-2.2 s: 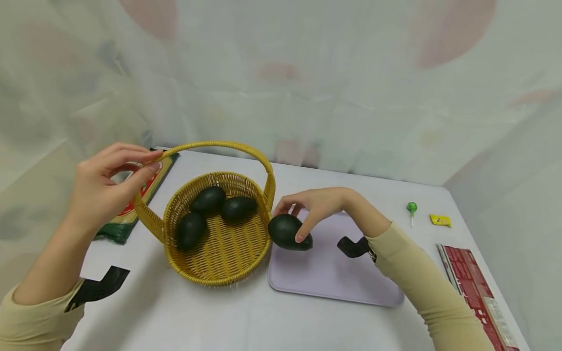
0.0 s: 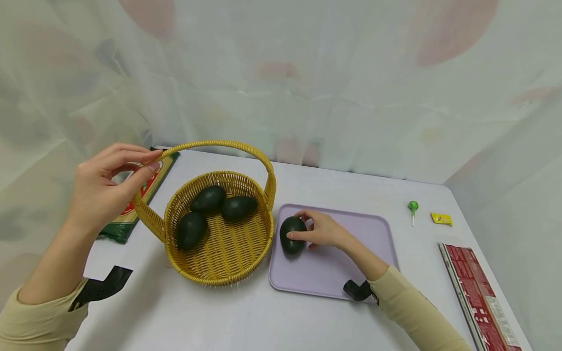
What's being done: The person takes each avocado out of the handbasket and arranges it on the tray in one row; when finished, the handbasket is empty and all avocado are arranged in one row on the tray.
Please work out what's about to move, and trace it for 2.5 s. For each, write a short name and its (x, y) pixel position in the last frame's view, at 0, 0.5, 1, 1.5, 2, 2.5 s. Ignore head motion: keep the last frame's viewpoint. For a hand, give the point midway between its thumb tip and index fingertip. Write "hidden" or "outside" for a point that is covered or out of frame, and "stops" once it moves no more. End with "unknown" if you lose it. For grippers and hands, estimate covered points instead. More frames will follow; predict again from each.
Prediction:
right hand: (285, 229) (283, 229) (284, 229) (289, 224) (285, 221) (263, 225)

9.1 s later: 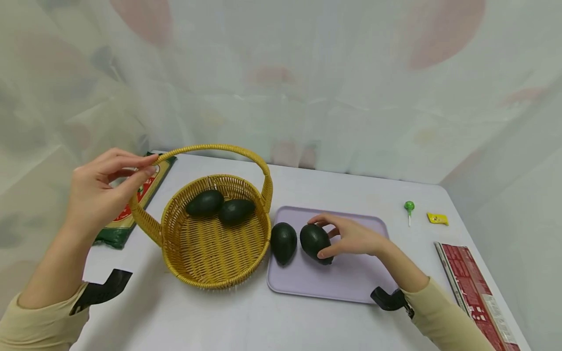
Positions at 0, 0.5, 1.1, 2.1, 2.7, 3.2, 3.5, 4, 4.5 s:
right hand: (307, 241) (307, 241) (304, 239) (304, 233) (301, 223) (278, 224) (260, 225) (228, 224) (214, 210)

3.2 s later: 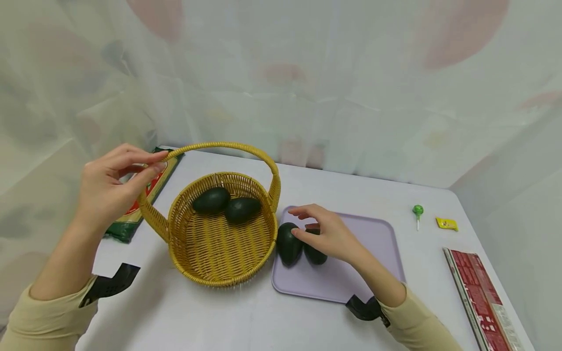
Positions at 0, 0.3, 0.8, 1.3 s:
right hand: (285, 224) (267, 225) (235, 222) (221, 208)

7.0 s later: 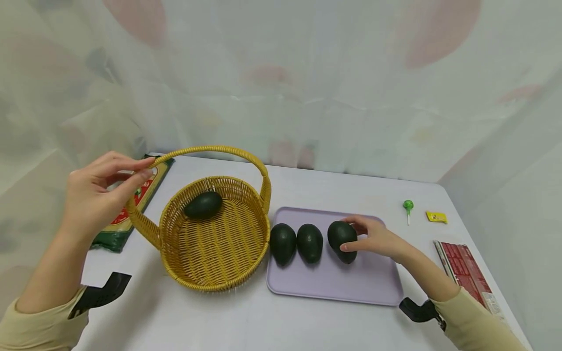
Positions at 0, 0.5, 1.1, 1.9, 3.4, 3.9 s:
right hand: (335, 237) (333, 240) (331, 239) (334, 229) (242, 219) (213, 214)

